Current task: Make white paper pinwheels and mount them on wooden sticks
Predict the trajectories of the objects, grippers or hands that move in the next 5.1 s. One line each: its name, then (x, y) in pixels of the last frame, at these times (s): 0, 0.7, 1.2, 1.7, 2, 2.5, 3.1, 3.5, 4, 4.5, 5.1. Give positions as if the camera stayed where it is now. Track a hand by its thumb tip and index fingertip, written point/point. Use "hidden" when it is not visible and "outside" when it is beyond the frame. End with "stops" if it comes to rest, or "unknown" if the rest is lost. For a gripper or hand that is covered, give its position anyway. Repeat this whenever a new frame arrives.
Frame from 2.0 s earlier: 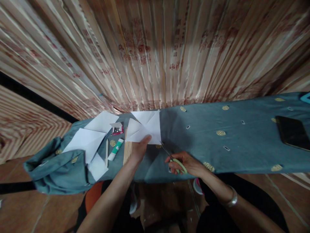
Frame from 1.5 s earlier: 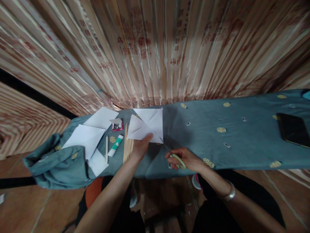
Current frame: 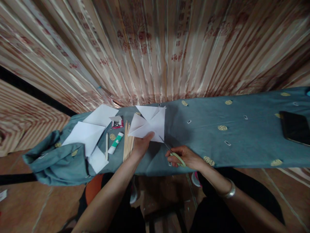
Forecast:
white paper square with diagonal cuts: (149, 123) (150, 123) (150, 124) (152, 124) (154, 125) (155, 126) (155, 127) (156, 128) stops
left hand: (154, 132)/(150, 126) (155, 133)/(152, 126) (156, 134)/(152, 127) (157, 135)/(153, 129) (158, 136)/(154, 130) (158, 137)/(155, 133) (159, 137)/(156, 133) (160, 138)/(156, 132) (160, 139)/(157, 134) stops

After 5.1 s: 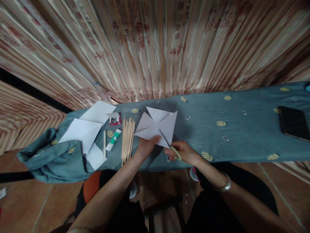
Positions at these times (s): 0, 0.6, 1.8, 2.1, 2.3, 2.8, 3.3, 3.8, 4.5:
white paper square with diagonal cuts: (156, 125) (157, 125) (156, 125) (157, 125) (156, 126) (157, 126) (157, 126) (151, 123) (166, 135)
green-handled scissors: (170, 147) (170, 147) (170, 147) (170, 147) (170, 147) (170, 147) (170, 147) (184, 150) (204, 128)
left hand: (160, 136)/(156, 130) (160, 137)/(157, 130) (160, 137)/(157, 133) (160, 137)/(157, 132) (160, 138)/(158, 133) (160, 138)/(158, 132) (160, 138)/(157, 130) (156, 133)/(151, 123) (165, 143)/(162, 136)
right hand: (164, 153)/(166, 154) (163, 152)/(168, 156) (162, 154)/(167, 157) (162, 153)/(166, 156) (162, 154)/(166, 156) (162, 154)/(168, 157) (162, 154)/(167, 156) (177, 160)/(179, 155) (204, 134)/(209, 125)

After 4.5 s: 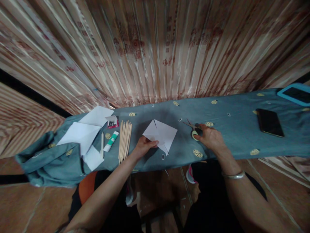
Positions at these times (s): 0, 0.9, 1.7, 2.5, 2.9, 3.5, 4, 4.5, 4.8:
green-handled scissors: (195, 129) (186, 126) (192, 128) stops
green and white glue stick: (112, 140) (112, 140) (114, 138) (149, 141) (157, 135) (165, 126) stops
white glue stick cap: (107, 148) (107, 148) hidden (142, 153) (150, 143) (139, 132) stops
left hand: (159, 142)/(157, 136) (134, 141)/(136, 134) (114, 141)/(114, 132) (148, 143)/(152, 139) (153, 144)/(156, 146) (136, 135)/(141, 128) (134, 135)/(140, 125) (162, 152)/(162, 140) (163, 152)/(162, 140)
right hand: (194, 134)/(199, 126) (184, 127)/(185, 125) (168, 128)/(168, 126) (152, 142)/(149, 140) (159, 130)/(156, 131) (166, 120)/(163, 125) (163, 124)/(163, 126) (161, 127)/(164, 128) (160, 129)/(164, 130)

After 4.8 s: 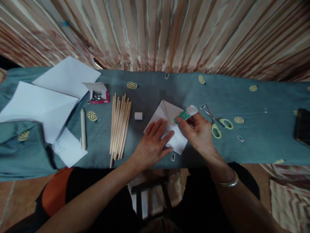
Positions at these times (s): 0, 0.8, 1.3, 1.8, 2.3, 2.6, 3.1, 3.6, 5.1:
green and white glue stick: (185, 115) (179, 117) (177, 118) (175, 120) (176, 122) (178, 122) (181, 120) (180, 118) (194, 115)
right hand: (177, 119)/(180, 119) (172, 120)/(178, 121) (171, 121)/(177, 121) (169, 123)/(175, 124) (170, 126)/(176, 126) (172, 126)/(178, 126) (174, 124)/(179, 124) (174, 121)/(179, 121) (183, 117)/(186, 114)

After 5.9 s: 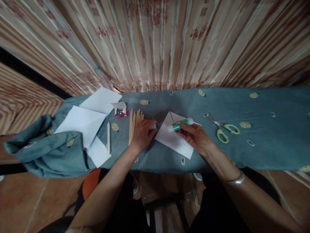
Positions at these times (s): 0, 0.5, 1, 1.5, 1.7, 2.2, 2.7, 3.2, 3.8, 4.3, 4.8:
green and white glue stick: (181, 125) (176, 127) (175, 127) (173, 131) (171, 130) (152, 119) stops
white glue stick cap: (153, 126) (159, 130) (160, 131) (160, 134) (159, 134) (145, 126) stops
left hand: (156, 129)/(157, 123) (163, 135)/(163, 127) (164, 135)/(164, 128) (165, 137)/(167, 129) (164, 135)/(165, 129) (149, 125)/(148, 124) (156, 129)/(153, 119) (179, 151)/(178, 147) (180, 152)/(180, 151) (177, 151)/(180, 139) (176, 153)/(179, 139)
right hand: (181, 124)/(180, 124) (176, 128)/(176, 125) (175, 129)/(175, 127) (173, 131)/(173, 129) (172, 132)/(171, 130) (182, 130)/(180, 127) (192, 129)/(188, 126) (197, 137)/(190, 135) (187, 147)/(186, 147) (190, 137)/(189, 129) (198, 130)/(196, 123)

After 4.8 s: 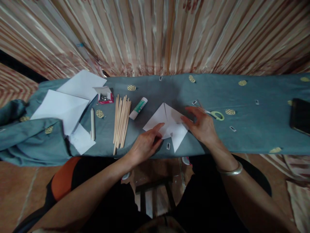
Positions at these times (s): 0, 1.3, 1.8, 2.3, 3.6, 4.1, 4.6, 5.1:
left hand: (161, 139)/(164, 125) (164, 135)/(169, 134) (164, 134)/(168, 133) (164, 134)/(168, 133) (161, 135)/(163, 133) (166, 144)/(167, 135) (165, 142)/(166, 141) (168, 148)/(170, 145)
right hand: (183, 117)/(182, 110) (172, 132)/(173, 134) (174, 131)/(171, 133) (176, 132)/(167, 127) (184, 117)/(184, 108) (185, 128)/(184, 121) (186, 131)/(179, 124) (178, 135)/(179, 135)

